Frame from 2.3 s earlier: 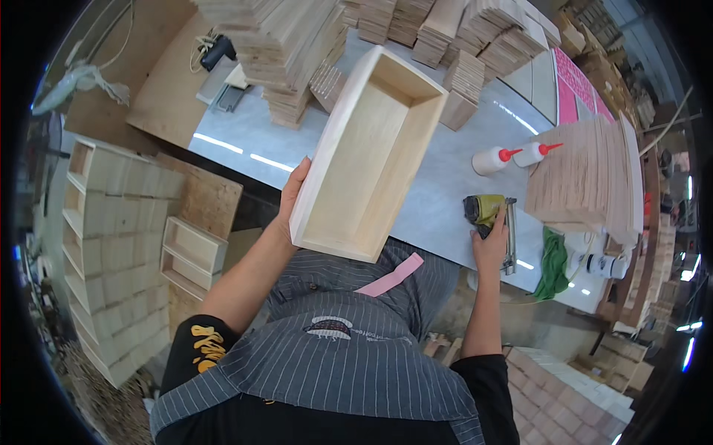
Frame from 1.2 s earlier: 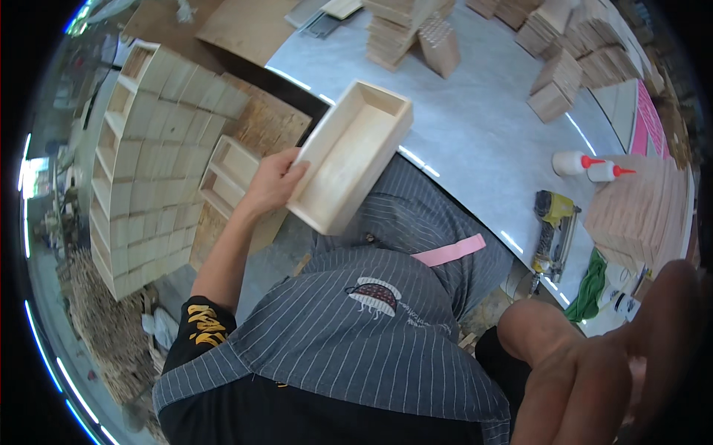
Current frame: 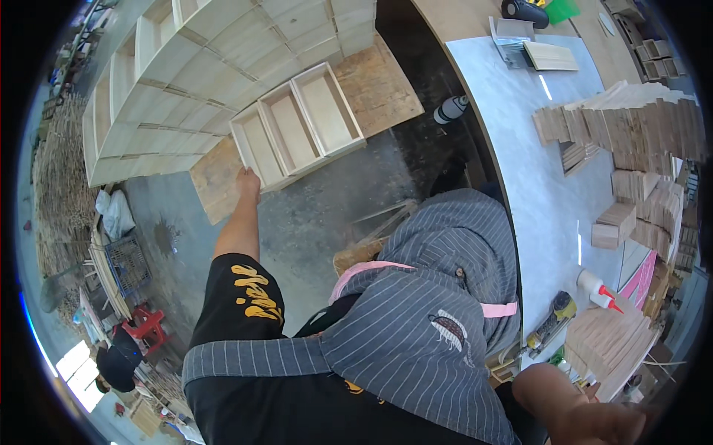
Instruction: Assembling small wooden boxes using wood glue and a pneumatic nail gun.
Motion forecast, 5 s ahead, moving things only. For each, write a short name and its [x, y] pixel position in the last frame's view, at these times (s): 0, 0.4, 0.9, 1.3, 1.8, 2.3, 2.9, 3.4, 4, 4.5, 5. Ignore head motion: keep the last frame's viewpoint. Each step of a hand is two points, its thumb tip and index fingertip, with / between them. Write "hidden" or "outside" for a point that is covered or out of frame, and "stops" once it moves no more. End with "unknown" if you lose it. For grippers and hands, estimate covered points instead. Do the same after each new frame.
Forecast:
assembled wooden box: [260, 148] [265, 145] [384, 269] stops
long wooden side panel: hidden hidden hidden hidden hidden hidden [493, 224] [504, 227] [486, 230] [533, 228] [509, 231]
small wooden end piece: [584, 157] [584, 157] [584, 157] [584, 157] [578, 151] [579, 158] [552, 289] [545, 282] stops
left hand: [247, 167]/[247, 167] [260, 161]/[252, 160] [294, 121]/[274, 104] [491, 190]/[500, 176] unknown

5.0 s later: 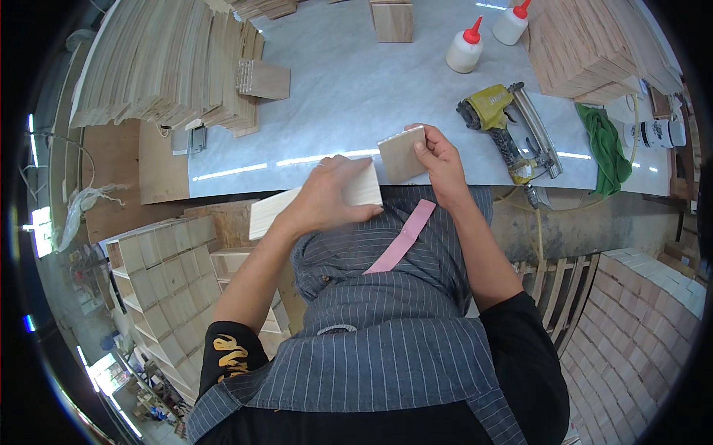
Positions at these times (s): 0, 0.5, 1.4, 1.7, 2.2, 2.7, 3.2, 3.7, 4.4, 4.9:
long wooden side panel: [315, 200] [311, 205] [312, 166] [312, 166] [316, 165] [318, 167] [322, 168] stops
small wooden end piece: [403, 155] [400, 158] [391, 161] [392, 161] [392, 163] [391, 164] [392, 164] [393, 164] [394, 164] hidden
left hand: [371, 212]/[366, 161] [374, 222]/[369, 165] [367, 190]/[373, 131] [367, 190]/[374, 133] [368, 190]/[375, 135] [368, 192]/[373, 138] [370, 191]/[374, 138] [371, 191]/[375, 138] [372, 190]/[378, 136] [384, 185]/[386, 135]
right hand: [412, 144]/[407, 128] [385, 179]/[402, 120] [389, 187]/[382, 130] [387, 189]/[380, 132] [387, 189]/[379, 132] [386, 192]/[381, 134] [388, 190]/[382, 136] [389, 191]/[382, 137] [392, 190]/[384, 137] [484, 133]/[513, 91]

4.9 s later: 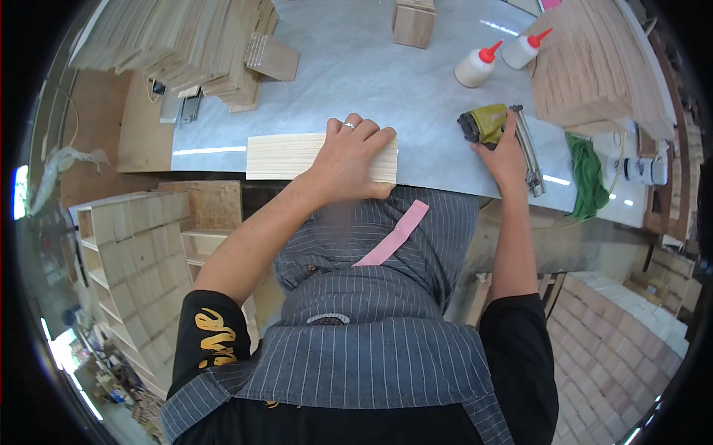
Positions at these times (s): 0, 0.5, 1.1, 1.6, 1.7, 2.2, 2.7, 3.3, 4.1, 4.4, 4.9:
yellow pneumatic nail gun: [500, 139] [498, 150] [462, 140] [466, 148] [467, 161] [456, 177] [456, 175] [504, 131] stops
long wooden side panel: [321, 157] [327, 154] [331, 150] [333, 151] [332, 150] [332, 150] [331, 152] [279, 183] [312, 151] [312, 151] [313, 158]
small wooden end piece: [280, 60] [280, 60] [280, 60] [280, 60] [280, 60] [280, 60] [280, 60] [280, 60] [328, 70] [395, 118] [416, 153]
left hand: [378, 182]/[388, 134] [384, 184]/[393, 135] [394, 181]/[401, 133] [395, 181]/[403, 135] [395, 181]/[403, 136] [396, 183]/[402, 136] [395, 181]/[401, 136] [210, 157]/[226, 151] [335, 162]/[326, 143] [388, 149]/[389, 146] [368, 181]/[376, 133]
right hand: [477, 146]/[511, 111] [481, 161]/[495, 139] [455, 161]/[464, 131] [461, 172]/[471, 148] [464, 182]/[475, 158] [457, 202]/[469, 175] [459, 195]/[473, 168] [498, 149]/[516, 110] [326, 88]/[340, 34] [409, 131]/[421, 100] [407, 176]/[428, 125]

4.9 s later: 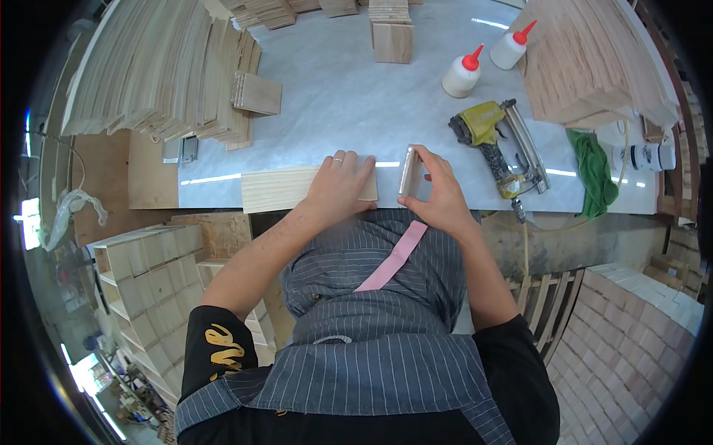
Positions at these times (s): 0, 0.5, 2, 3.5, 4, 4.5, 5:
yellow pneumatic nail gun: [498, 142] [498, 142] [498, 142] [498, 142] [498, 142] [498, 135] [449, 169]
long wooden side panel: [309, 189] [310, 185] [323, 184] [323, 183] [324, 187] [313, 187] [309, 185]
small wooden end piece: [410, 175] [388, 181] [382, 187] [384, 185] [391, 185] hidden hidden
left hand: [368, 205]/[371, 157] [368, 211]/[377, 152] [367, 211]/[375, 158] [369, 210]/[376, 157] [375, 211]/[381, 158] [388, 203]/[393, 156] [396, 202]/[397, 156]
right hand: [404, 198]/[420, 143] [388, 205]/[386, 153] [379, 209]/[380, 158] [382, 209]/[382, 157] [405, 199]/[406, 151] [492, 149]/[508, 121] [458, 187]/[467, 157]

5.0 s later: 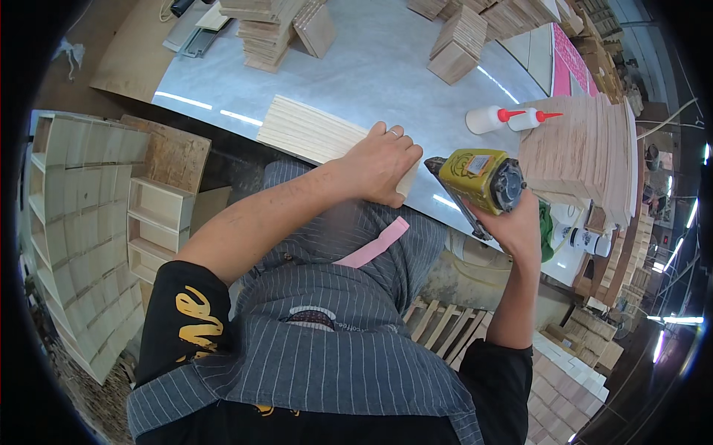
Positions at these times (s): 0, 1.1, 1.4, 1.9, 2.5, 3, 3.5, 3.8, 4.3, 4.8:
yellow pneumatic nail gun: [479, 188] [469, 205] [460, 213] [484, 203] [495, 183] [488, 186] stops
long wooden side panel: [338, 142] [335, 143] [336, 142] [337, 139] [339, 142] [351, 144] [359, 148] stops
small wooden end piece: hidden hidden hidden hidden [286, 92] [283, 121] [295, 120] stops
small wooden end piece: hidden hidden hidden hidden [415, 149] [415, 162] [423, 168] [419, 172] stops
white glue bottle with red nozzle: [485, 119] [485, 119] [485, 119] [485, 119] [485, 119] [495, 119] [457, 113] [403, 119] [381, 109] [375, 108]
left hand: [392, 193]/[411, 155] [392, 194]/[409, 159] [393, 196]/[408, 159] [396, 198]/[413, 153] [353, 163]/[365, 151] [370, 164]/[370, 132] [374, 160]/[373, 136] [376, 160]/[373, 136] stops
right hand: [468, 203]/[480, 184] [462, 221]/[475, 206] [455, 231]/[468, 217] [470, 216]/[485, 196] [470, 188]/[500, 165] [491, 114]/[501, 112] [444, 136]/[475, 101] [405, 145]/[434, 93] [383, 125]/[413, 89] [377, 121]/[404, 91]

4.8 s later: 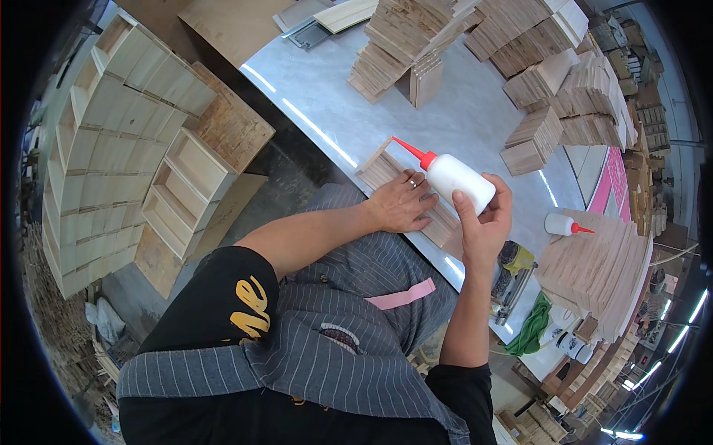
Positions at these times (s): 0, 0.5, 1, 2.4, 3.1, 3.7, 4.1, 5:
small wooden end piece: [375, 157] [375, 158] [374, 158] [365, 149] [366, 149] [384, 168] [384, 168] hidden
white glue bottle with red nozzle: [458, 182] [455, 187] [441, 200] [502, 279] [490, 298] [516, 218] [499, 197] [536, 232]
long wooden side panel: hidden hidden hidden hidden hidden outside outside [431, 207]
left hand: [426, 222]/[431, 197] [424, 224]/[430, 202] [425, 222]/[434, 201] [415, 212]/[426, 190] [416, 212]/[427, 190] [439, 202]/[460, 180] outside [466, 266]/[516, 228]
right hand: [454, 193]/[484, 175] [453, 197]/[481, 178] [440, 211]/[468, 190] [507, 288]/[519, 279] [493, 308]/[507, 296] [516, 234]/[537, 212] [494, 206]/[520, 196] [496, 238]/[484, 221]

